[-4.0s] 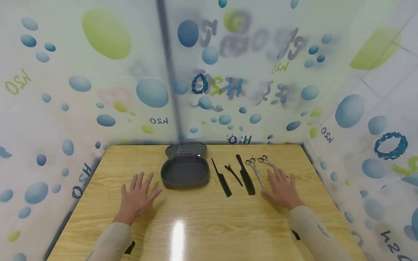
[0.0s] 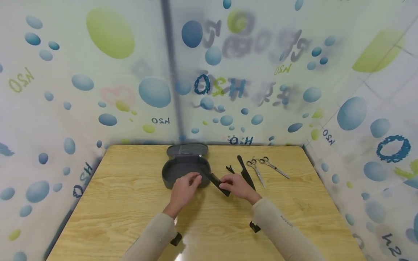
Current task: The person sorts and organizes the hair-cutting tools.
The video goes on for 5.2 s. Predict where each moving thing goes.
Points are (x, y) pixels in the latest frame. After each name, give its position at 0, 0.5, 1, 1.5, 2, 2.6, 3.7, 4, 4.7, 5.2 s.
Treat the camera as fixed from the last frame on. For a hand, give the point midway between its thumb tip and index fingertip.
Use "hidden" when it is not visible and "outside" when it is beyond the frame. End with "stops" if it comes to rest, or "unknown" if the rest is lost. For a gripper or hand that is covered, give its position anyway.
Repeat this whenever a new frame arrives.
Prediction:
black rat-tail comb: (214, 179) (207, 182) (200, 179) (187, 169) (182, 170) (184, 173) (182, 180) stops
left hand: (198, 175) (198, 179) (192, 177) (180, 169) (174, 170) (176, 172) (174, 176) (175, 180) (177, 178) (179, 180)
right hand: (215, 185) (211, 189) (213, 186) (216, 179) (211, 173) (205, 169) (199, 183) stops

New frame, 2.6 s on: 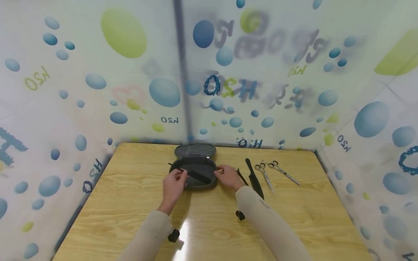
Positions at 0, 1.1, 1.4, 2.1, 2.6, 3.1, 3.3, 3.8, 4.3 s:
black rat-tail comb: (191, 174) (189, 181) (189, 183) stops
left hand: (183, 173) (181, 177) (181, 180) (184, 178) (185, 181) (183, 178) (185, 179) (189, 183) (190, 185)
right hand: (212, 170) (206, 185) (207, 187) (207, 188) (208, 187) (222, 181) (234, 178) (249, 180) (251, 179)

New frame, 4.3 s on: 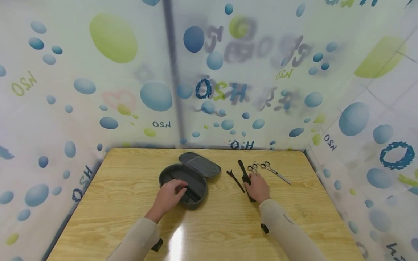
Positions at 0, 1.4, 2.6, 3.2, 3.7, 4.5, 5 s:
black comb with handle: (246, 180) (245, 182) (245, 176) (236, 170) (226, 170) (216, 178) (209, 179)
left hand: (183, 188) (184, 188) (185, 188) (188, 188) (194, 188) (199, 180) (200, 173)
right hand: (244, 180) (242, 182) (242, 175) (233, 171) (223, 171) (213, 178) (209, 181)

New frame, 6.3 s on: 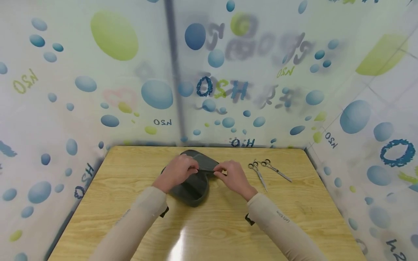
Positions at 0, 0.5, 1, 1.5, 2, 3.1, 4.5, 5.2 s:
black comb with handle: (205, 171) (202, 169) (199, 170) (195, 171) (188, 174) (186, 178) (189, 184) (186, 182)
left hand: (194, 170) (189, 168) (187, 168) (183, 168) (179, 172) (179, 175) (181, 183) (202, 193)
right hand: (210, 173) (210, 172) (213, 172) (214, 172) (217, 176) (223, 182) (224, 185) (225, 184)

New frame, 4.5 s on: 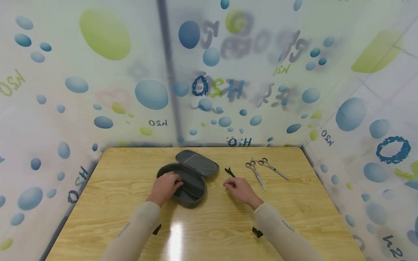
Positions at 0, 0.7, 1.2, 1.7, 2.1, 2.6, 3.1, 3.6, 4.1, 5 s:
left hand: (178, 185) (199, 194) (198, 196) (199, 200) (198, 202) (196, 195) (186, 187) stops
right hand: (221, 186) (223, 185) (224, 185) (226, 185) (229, 185) (234, 183) (236, 179) stops

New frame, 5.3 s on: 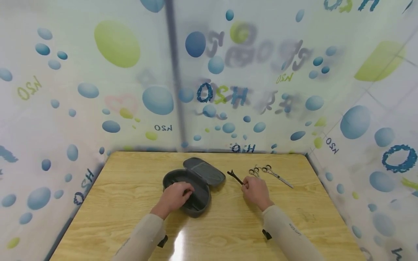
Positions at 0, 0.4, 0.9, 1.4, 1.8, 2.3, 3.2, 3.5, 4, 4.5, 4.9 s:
black hair clip: (238, 179) (233, 181) (224, 185) (215, 191) (213, 193) (212, 193) (200, 177) (196, 175) (189, 173) (184, 178) hidden
left hand: (189, 193) (193, 189) (203, 185) (210, 191) (210, 194) (208, 193) (194, 180) (190, 180) (185, 180) (181, 183) (187, 189)
right hand: (240, 186) (237, 187) (228, 189) (221, 194) (219, 196) (219, 194) (225, 189) (226, 189) (228, 188) stops

